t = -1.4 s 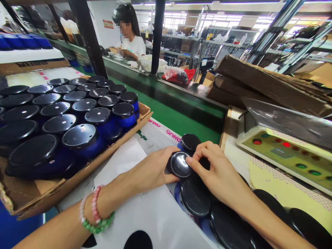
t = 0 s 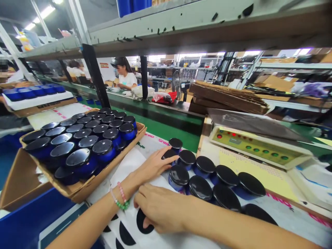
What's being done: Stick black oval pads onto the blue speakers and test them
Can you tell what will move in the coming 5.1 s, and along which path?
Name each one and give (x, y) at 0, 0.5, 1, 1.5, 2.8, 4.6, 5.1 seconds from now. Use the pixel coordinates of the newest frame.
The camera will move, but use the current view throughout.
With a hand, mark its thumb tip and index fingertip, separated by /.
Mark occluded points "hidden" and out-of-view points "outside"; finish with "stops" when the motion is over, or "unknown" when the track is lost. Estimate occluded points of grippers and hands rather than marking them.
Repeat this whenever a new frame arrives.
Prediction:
black oval pad: (145, 221) (171, 153) (177, 145) (177, 145) (177, 144) hidden hidden
blue speaker: (187, 160) (187, 160) (187, 160) (187, 160) (187, 160) hidden (180, 137)
blue speaker: (178, 177) (178, 177) (178, 177) (178, 177) (178, 177) hidden (161, 127)
left hand: (169, 164)/(179, 157) (171, 151)/(168, 135) (180, 151)/(174, 135) (180, 151)/(175, 133) (180, 150)/(175, 132) (164, 130)/(161, 126) (165, 131)/(163, 126)
right hand: (146, 226)/(139, 207) (170, 149)/(174, 154) (179, 136)/(182, 140) (179, 136)/(183, 140) (180, 135)/(183, 139) (165, 139)/(162, 134) (176, 141)/(176, 136)

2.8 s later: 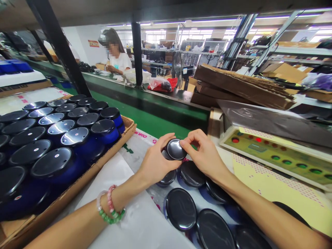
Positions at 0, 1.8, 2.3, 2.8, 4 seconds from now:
blue speaker: (192, 175) hidden (180, 139) hidden hidden
blue speaker: (180, 210) hidden (155, 125) hidden hidden
blue speaker: (254, 240) (254, 240) (254, 240) (254, 240) (243, 247)
left hand: (182, 163)/(175, 135) (158, 135)/(153, 127) (160, 133)/(158, 125) (178, 152)/(177, 141) outside/(256, 238)
right hand: (182, 141)/(186, 147) (160, 145)/(156, 137) (176, 147)/(176, 138) (205, 179)/(189, 156) unknown

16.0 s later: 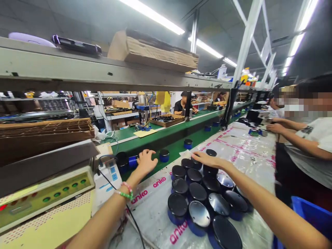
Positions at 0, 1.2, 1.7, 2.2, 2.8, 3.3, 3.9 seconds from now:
blue speaker: (164, 156) (211, 179) (210, 178) (210, 178) (210, 178) (210, 178) hidden
blue speaker: (133, 162) (130, 182) (135, 177) (178, 174) (193, 168) stops
blue speaker: hidden (143, 170) (143, 170) (143, 170) (161, 169) (197, 187) hidden
blue speaker: (188, 144) (188, 144) (188, 144) (188, 144) (188, 144) (188, 144) (173, 148)
left hand: (158, 159)/(155, 155) (141, 173)/(140, 167) (143, 176)/(142, 171) (187, 182)/(175, 159) (169, 172)/(167, 162) (146, 153)/(144, 149) (135, 160)/(133, 154)
right hand: (191, 157)/(191, 155) (201, 171)/(200, 164) unknown

